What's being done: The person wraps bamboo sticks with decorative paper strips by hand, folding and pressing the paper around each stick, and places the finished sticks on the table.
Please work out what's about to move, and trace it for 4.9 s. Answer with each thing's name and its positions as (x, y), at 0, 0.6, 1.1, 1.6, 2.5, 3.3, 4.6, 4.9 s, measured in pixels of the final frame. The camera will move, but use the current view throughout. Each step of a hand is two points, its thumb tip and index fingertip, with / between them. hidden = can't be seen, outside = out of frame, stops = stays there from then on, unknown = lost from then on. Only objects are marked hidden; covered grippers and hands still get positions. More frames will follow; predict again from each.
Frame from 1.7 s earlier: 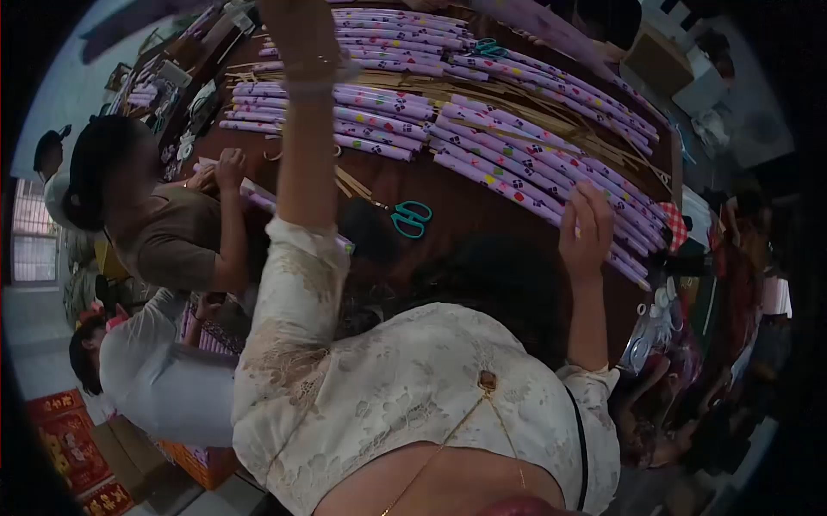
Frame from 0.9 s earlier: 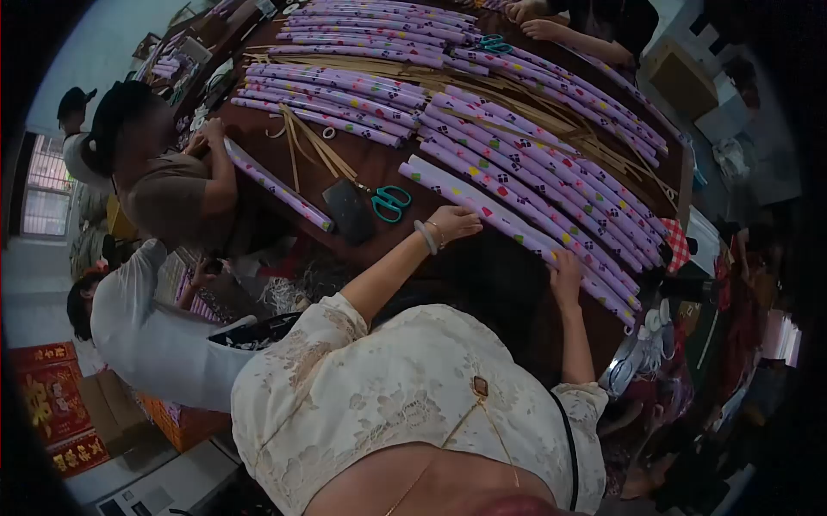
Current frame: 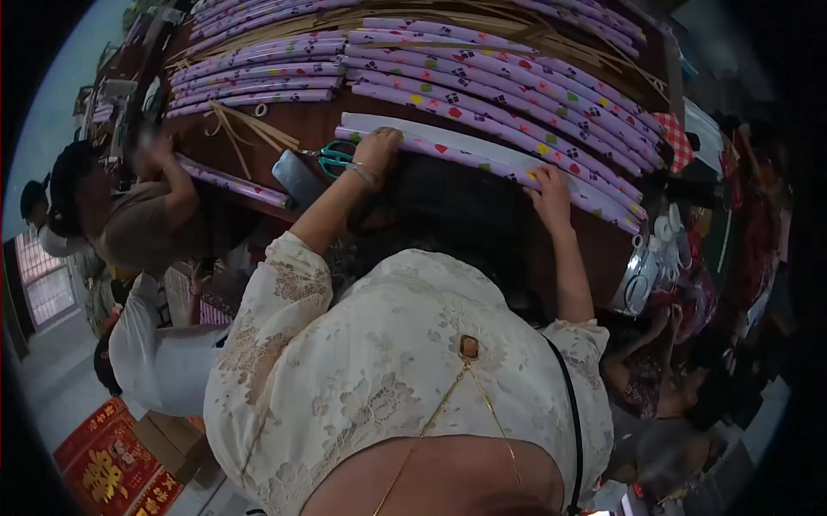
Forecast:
purple patterned paper roll with loose white edge: (488, 161) (480, 160) (443, 149) (445, 150) (420, 143) (409, 142) stops
thin tan strip: (446, 45) (446, 45) (446, 47) (440, 51) (425, 59) stops
left hand: (394, 150)/(399, 137) (394, 151)/(401, 138) (393, 150)/(399, 137) (394, 151)/(401, 138) (396, 153)/(400, 136) (291, 99)/(287, 94) (277, 85)/(258, 88) (257, 93)/(242, 93)
right hand: (529, 188)/(534, 174) (539, 181)/(549, 169) (437, 46)/(440, 36) (432, 49)/(432, 43) (307, 92)/(294, 83) stops

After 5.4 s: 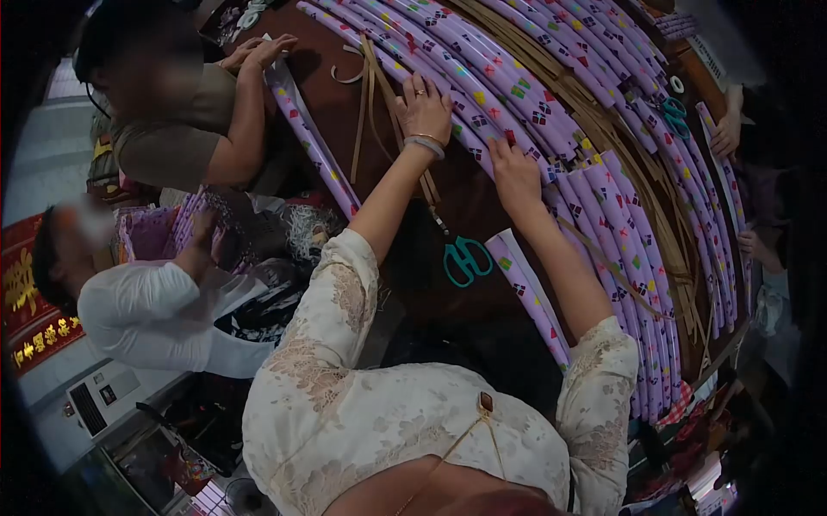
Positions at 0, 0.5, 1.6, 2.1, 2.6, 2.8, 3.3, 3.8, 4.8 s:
left hand: (446, 95)/(431, 82) (458, 112)/(446, 95) (470, 107)/(438, 86) (446, 94)/(417, 71) (436, 89)/(413, 64) (432, 83)/(412, 64) (466, 113)/(430, 73) (447, 97)/(422, 74) (390, 41)/(367, 38)

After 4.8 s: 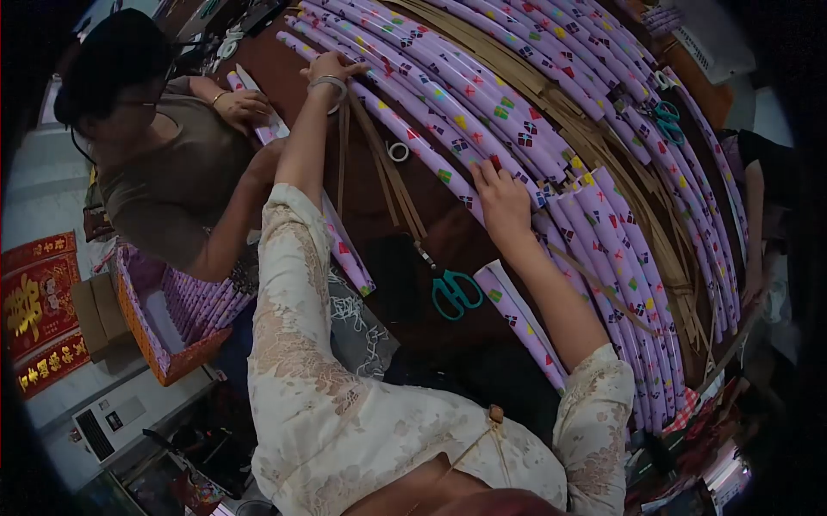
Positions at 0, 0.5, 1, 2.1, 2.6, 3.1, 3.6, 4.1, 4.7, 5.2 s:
purple patterned paper roll with loose white edge: (534, 338) (534, 338) (534, 338) (569, 379) (569, 382) (569, 388) (571, 389) (570, 381) stops
left hand: (367, 66)/(345, 64) (317, 41)/(302, 41) (477, 175)/(479, 163) (508, 316)/(525, 308) stops
right hand: (489, 189)/(478, 164) (487, 190)/(478, 164) (554, 326)/(553, 310) (576, 419)/(591, 416) (603, 410)/(602, 406) (609, 409)/(607, 408) (607, 416)/(606, 414) (615, 465)/(619, 463) (606, 462)/(611, 459) (600, 469)/(604, 468)

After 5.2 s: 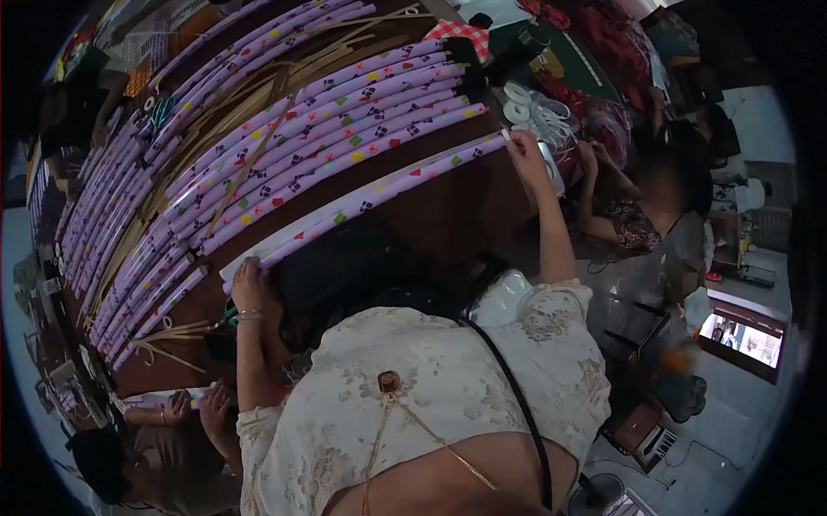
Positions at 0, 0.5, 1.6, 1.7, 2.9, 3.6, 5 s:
purple patterned paper roll with loose white edge: (355, 204) (343, 212) (321, 218) (321, 218) (306, 230) (305, 232) (325, 225)
small white tape roll: (507, 135) (293, 237) (283, 240) (282, 239) (287, 232) (287, 234) (368, 189)
left hand: (261, 273)/(255, 260) (266, 271)/(257, 260) (279, 248)/(273, 248) (280, 249)/(274, 248) (219, 279)/(210, 285) (220, 275)/(209, 282) (226, 273)/(215, 280)
right hand: (507, 144)/(509, 138) (294, 241)/(297, 238) (289, 243)/(286, 241) (289, 244)/(286, 240) (279, 243)/(285, 239) (276, 242)/(281, 237) (353, 195)/(366, 189)

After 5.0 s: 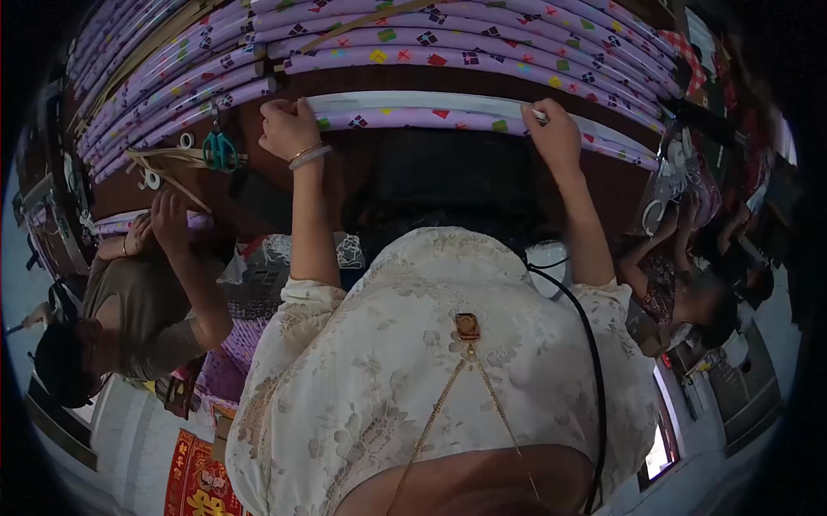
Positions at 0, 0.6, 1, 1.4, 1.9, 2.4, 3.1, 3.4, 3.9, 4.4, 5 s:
small white tape roll: (538, 114) (531, 113) (528, 112) (528, 108) (525, 106) (523, 107) (520, 106) (521, 106) (522, 107) (519, 107) (501, 105)
left hand: (303, 100)/(284, 104) (302, 102)/(282, 105) (302, 102)/(281, 105) (298, 102)/(278, 103) (295, 103)/(280, 100) (300, 103)/(272, 99) (281, 98)/(267, 99) (463, 94)/(449, 87) (430, 97)/(419, 92) (409, 78)/(395, 79) (460, 98)/(445, 97)
right hand: (524, 110)/(538, 113) (522, 107)/(533, 110) (520, 106)/(531, 108) (518, 105)/(530, 105) (516, 104)/(528, 106) (514, 105)/(528, 107) (514, 105)/(526, 106) (512, 104)/(525, 105) (512, 103)/(524, 107) (511, 104)/(523, 107) (492, 102)/(507, 105)

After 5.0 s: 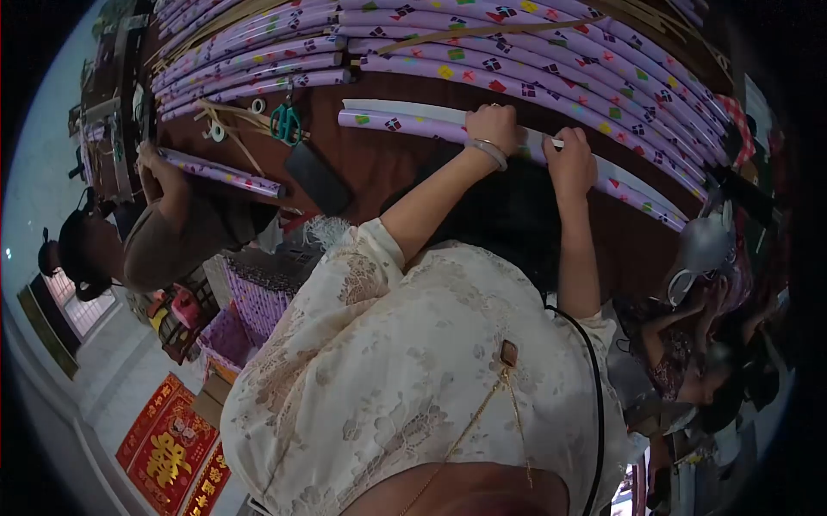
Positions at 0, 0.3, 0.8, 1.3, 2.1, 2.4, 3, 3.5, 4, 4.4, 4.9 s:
purple patterned paper roll with loose white edge: (529, 144) (527, 149) (524, 149) (529, 149) (528, 149) (533, 150) (554, 152) (572, 161) (572, 170) stops
small white tape roll: (557, 143) (576, 154) (652, 205) (669, 204) (663, 196) (663, 198) (659, 196) (687, 220) (694, 226) (692, 221) (690, 219)
left hand: (520, 129)/(507, 125) (516, 130)/(506, 126) (518, 132)/(504, 126) (518, 133)/(503, 126) (521, 133)/(504, 126) (520, 133)/(504, 126) (636, 187)/(645, 189) (631, 184)/(649, 188) (631, 183)/(648, 189) (625, 177)/(646, 189) (651, 191)/(666, 197)
right hand: (549, 138)/(562, 144) (565, 147)/(580, 156) (649, 206)/(654, 211) (659, 202)/(663, 203) (655, 192)/(662, 196) (657, 191)/(663, 196) (656, 192)/(662, 198) (684, 214)/(685, 219) (692, 222)/(697, 223) (689, 219)/(694, 220) (687, 216)/(692, 217)

